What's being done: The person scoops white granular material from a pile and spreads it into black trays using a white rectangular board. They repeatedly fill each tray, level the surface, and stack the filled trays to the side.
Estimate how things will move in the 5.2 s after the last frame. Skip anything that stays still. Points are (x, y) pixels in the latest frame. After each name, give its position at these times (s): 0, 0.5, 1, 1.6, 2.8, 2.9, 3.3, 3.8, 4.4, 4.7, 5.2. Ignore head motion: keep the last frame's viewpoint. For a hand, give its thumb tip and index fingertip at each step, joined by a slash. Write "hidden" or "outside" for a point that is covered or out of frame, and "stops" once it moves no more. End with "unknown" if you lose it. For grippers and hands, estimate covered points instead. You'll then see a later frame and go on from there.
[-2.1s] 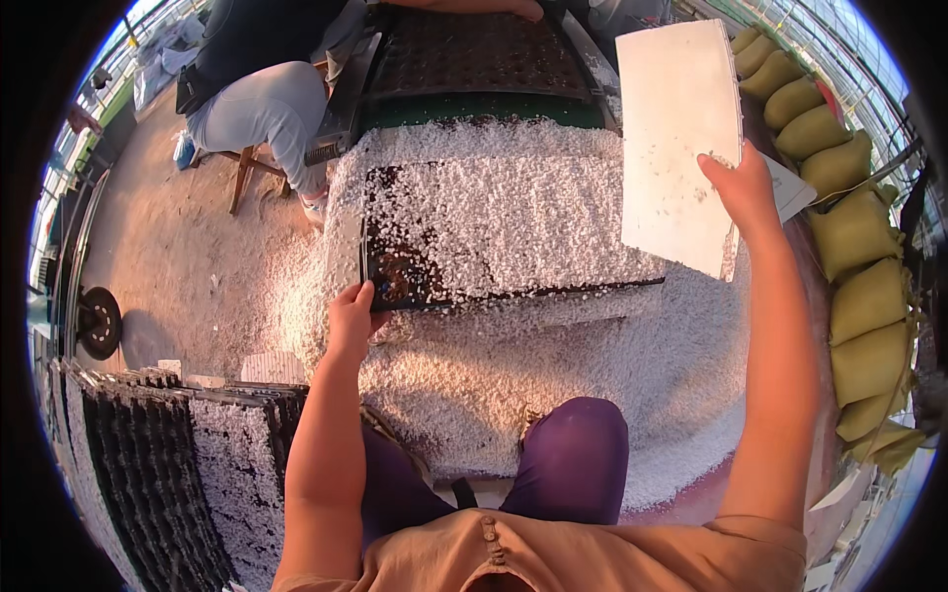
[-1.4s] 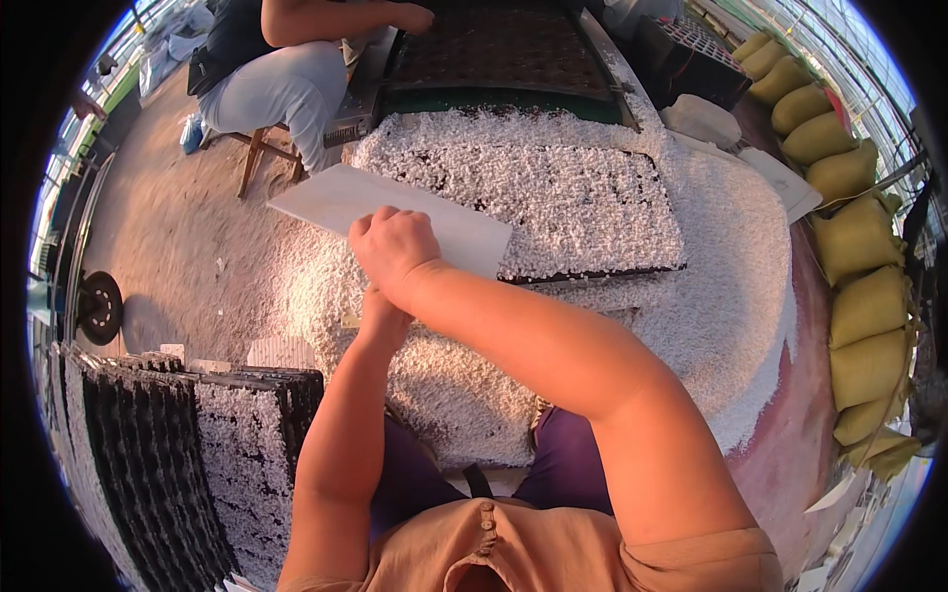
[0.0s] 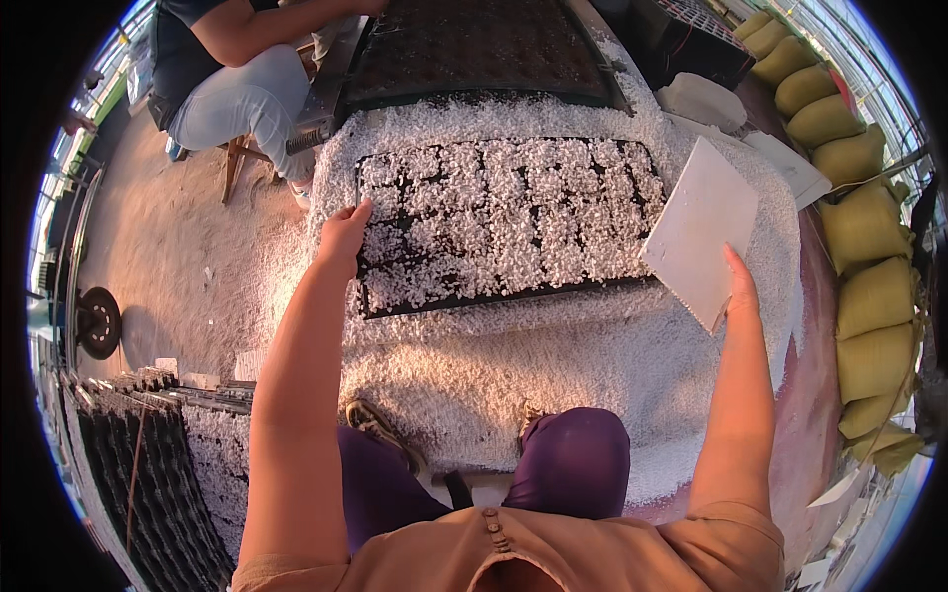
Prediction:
white rectangular board: (701, 232) (591, 221) (236, 445) (553, 237) (628, 222) (633, 223) (678, 400) (686, 376) (693, 352) (729, 278) (637, 125)
black seedling tray: (510, 222) (353, 333) (258, 580) (265, 543) (222, 484) stops
black seedling tray: (474, 56) (474, 56) (474, 56) (474, 56) (474, 56) (474, 56) (474, 56) (510, 96) (527, 178) (528, 210) (502, 214)
left hand: (365, 202)/(368, 211) (222, 369)/(225, 383) outside outside (200, 528)/(188, 521) (175, 502)/(159, 489) (410, 221)/(411, 210) (469, 123)/(475, 139) (481, 232)/(482, 259) (501, 302)/(502, 306) (348, 271)/(352, 265)
right hand: (725, 247)/(714, 244) (629, 242)/(614, 219) (244, 444)/(241, 417) (575, 230)/(568, 204) (644, 210)/(657, 194) (648, 224)/(658, 207) (691, 422)/(682, 420) (675, 387)/(660, 390) (693, 381)/(682, 380) (753, 293)/(749, 297) (677, 137)/(696, 130)

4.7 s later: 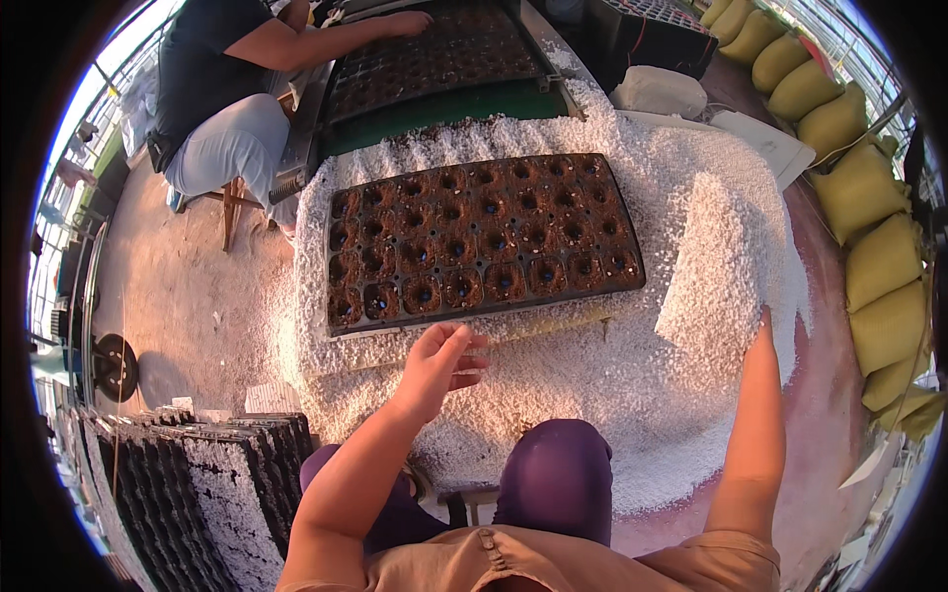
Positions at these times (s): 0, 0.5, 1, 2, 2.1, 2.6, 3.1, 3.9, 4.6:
white rectangular board: (714, 274) (567, 139) (523, 146) (500, 235) (566, 225) (727, 235) (658, 235) (237, 473) (589, 255)
black seedling tray: (481, 240) (469, 246) (480, 245) (483, 248) (485, 246) (497, 246) (470, 259) (284, 575) (289, 545)
left hand: (464, 330)/(469, 333) (332, 314)/(337, 308) (358, 321)/(362, 314) (364, 315)/(359, 307) (361, 316)/(358, 308) (336, 283)/(349, 279) (336, 259)/(332, 275) outside outside
right hand: (741, 285)/(738, 289) (604, 143)/(629, 130) (558, 199)/(561, 185) (515, 227)/(524, 216) (586, 218)/(591, 208) (753, 234)/(747, 234) (680, 243)/(671, 240) (236, 462)/(238, 446) (607, 246)/(599, 225)

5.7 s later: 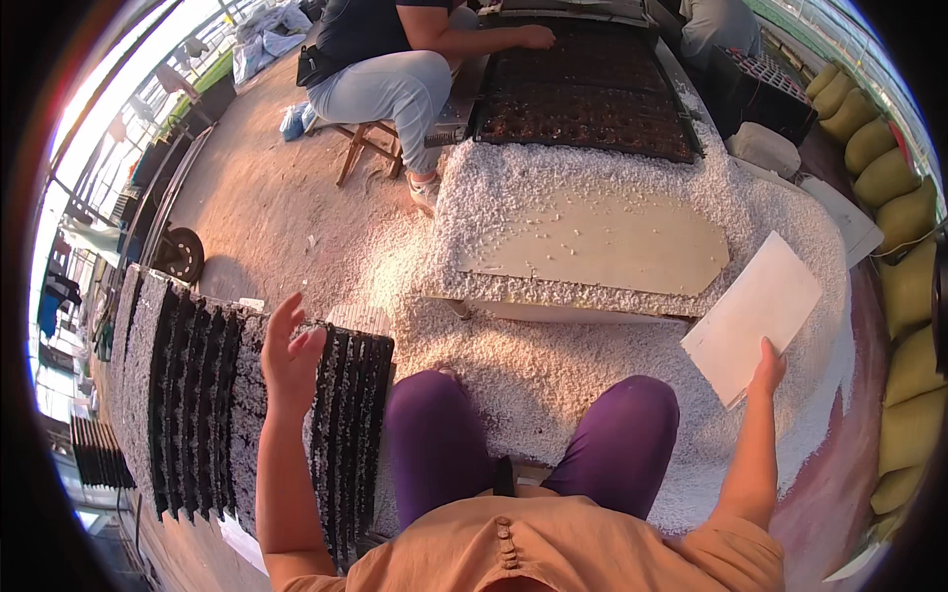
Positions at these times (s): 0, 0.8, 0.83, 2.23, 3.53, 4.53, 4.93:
white rectangular board: (752, 317) hidden hidden (717, 146) (550, 203) (725, 251) (687, 220)
black seedling tray: (585, 118) (577, 116) (577, 117) (585, 220) (601, 221) (588, 232) (488, 263)
left hand: (316, 334)/(299, 300) (562, 126)/(566, 141) (562, 129)/(566, 143) (460, 247)/(463, 248) (478, 244)/(470, 238) (476, 196)/(469, 207) (349, 261)/(340, 273)
right hand: (766, 338)/(769, 336) (716, 407)/(703, 407) (716, 407)/(703, 405) (736, 155)/(747, 149) (572, 191)/(581, 188) (746, 261)/(740, 261) (711, 233)/(705, 220)

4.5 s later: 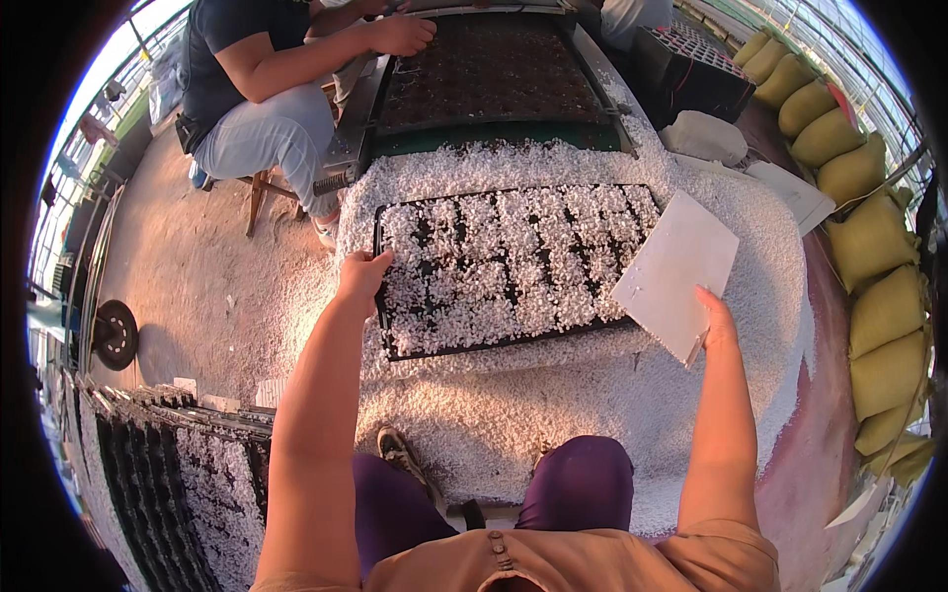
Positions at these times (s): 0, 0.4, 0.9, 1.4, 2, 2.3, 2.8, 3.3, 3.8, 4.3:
white rectangular board: (677, 274) (635, 265) (225, 464) (399, 325) (718, 311) (635, 252) (623, 274) (739, 271) (726, 311) (717, 404)
black seedling tray: (518, 268) (416, 324) outside (263, 555) (242, 549) (210, 515) stops
black seedling tray: (489, 89) (489, 89) (489, 89) (489, 89) (489, 89) (489, 89) (489, 89) (489, 89) (489, 89) (508, 126)
left hand: (385, 251)/(379, 264) (253, 369)/(247, 380) outside outside outside outside (244, 434)/(246, 408) (436, 359)/(442, 351) (449, 252)/(459, 251) (454, 154)/(458, 172)
right hand: (702, 285)/(694, 281) (667, 283)/(656, 260) (231, 453)/(230, 428) (416, 315)/(418, 292) (733, 300)/(729, 282) (636, 267)/(640, 251) (611, 290)/(617, 265) (759, 289)/(756, 288) (734, 341)/(730, 335) (725, 415)/(719, 424)

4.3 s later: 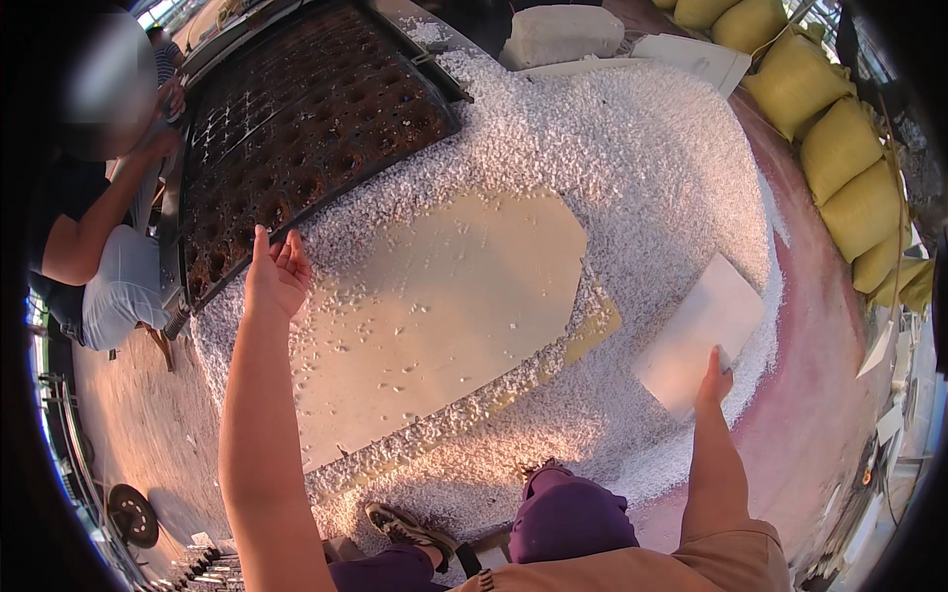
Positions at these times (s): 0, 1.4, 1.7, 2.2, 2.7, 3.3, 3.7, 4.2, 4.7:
white rectangular board: (701, 334) (554, 165) (561, 113) (261, 268) (233, 518) (493, 264) (698, 214) (597, 224) (384, 380)
black seedling tray: (314, 155) (360, 336) (390, 307) (390, 314) (385, 326) (386, 315) (405, 300) (392, 324) (270, 559)
left hand: (264, 229)/(283, 241) (312, 456)/(301, 442) (296, 445)/(295, 434) (300, 444)/(304, 428) (285, 460)/(275, 445) (297, 438)/(292, 425) (262, 418)/(268, 404) (271, 393)/(274, 403) outside
right hand: (714, 346)/(712, 353) (617, 142)/(634, 104) (610, 121)/(615, 90) (326, 317)/(323, 296) (280, 534)/(261, 518) (522, 253)/(527, 234) (723, 208)/(714, 208) (625, 244)/(616, 230) (457, 419)/(438, 338)

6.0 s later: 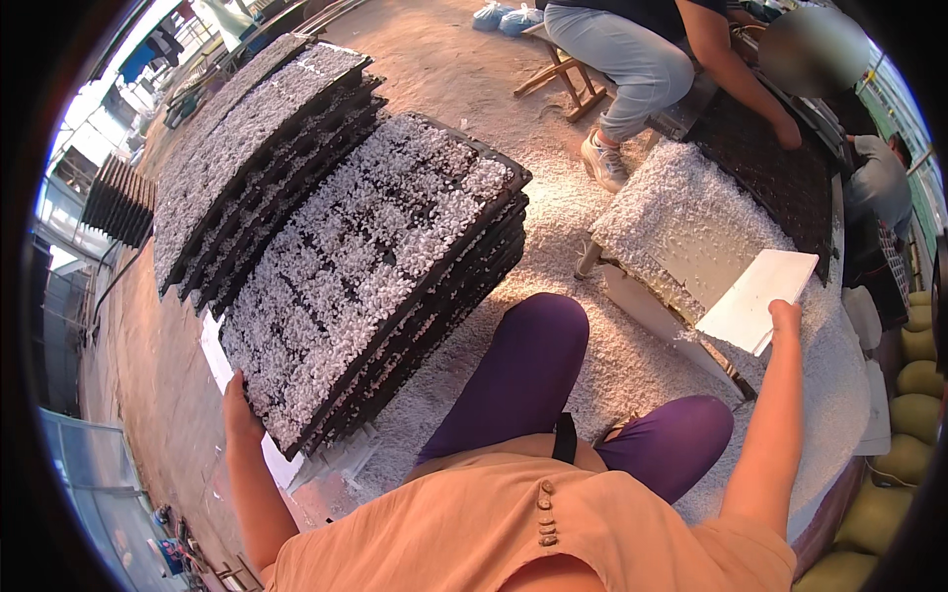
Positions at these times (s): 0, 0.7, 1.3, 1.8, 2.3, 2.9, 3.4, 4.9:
white rectangular board: (758, 299) (801, 357) (735, 481) (710, 482) (747, 461) (786, 434) (827, 391) (697, 184)
black seedling tray: (363, 274) (408, 139) stops
black seedling tray: (763, 170) (763, 170) (763, 170) (763, 170) (792, 203) (774, 238) (764, 235) (774, 266)
left hand: (242, 369)/(255, 366) (208, 340)/(227, 336) (682, 188)/(688, 169) (746, 168)/(742, 178) (748, 190)/(742, 198) (738, 261)/(724, 272) (723, 163)/(711, 142) (673, 241)/(679, 238)
right hand: (774, 307)/(777, 294) (807, 366)/(815, 365) (734, 503)/(722, 504) (722, 477)/(702, 482) (732, 464)/(723, 461) (777, 452)/(771, 451) (840, 433)/(837, 431) (677, 189)/(686, 174)

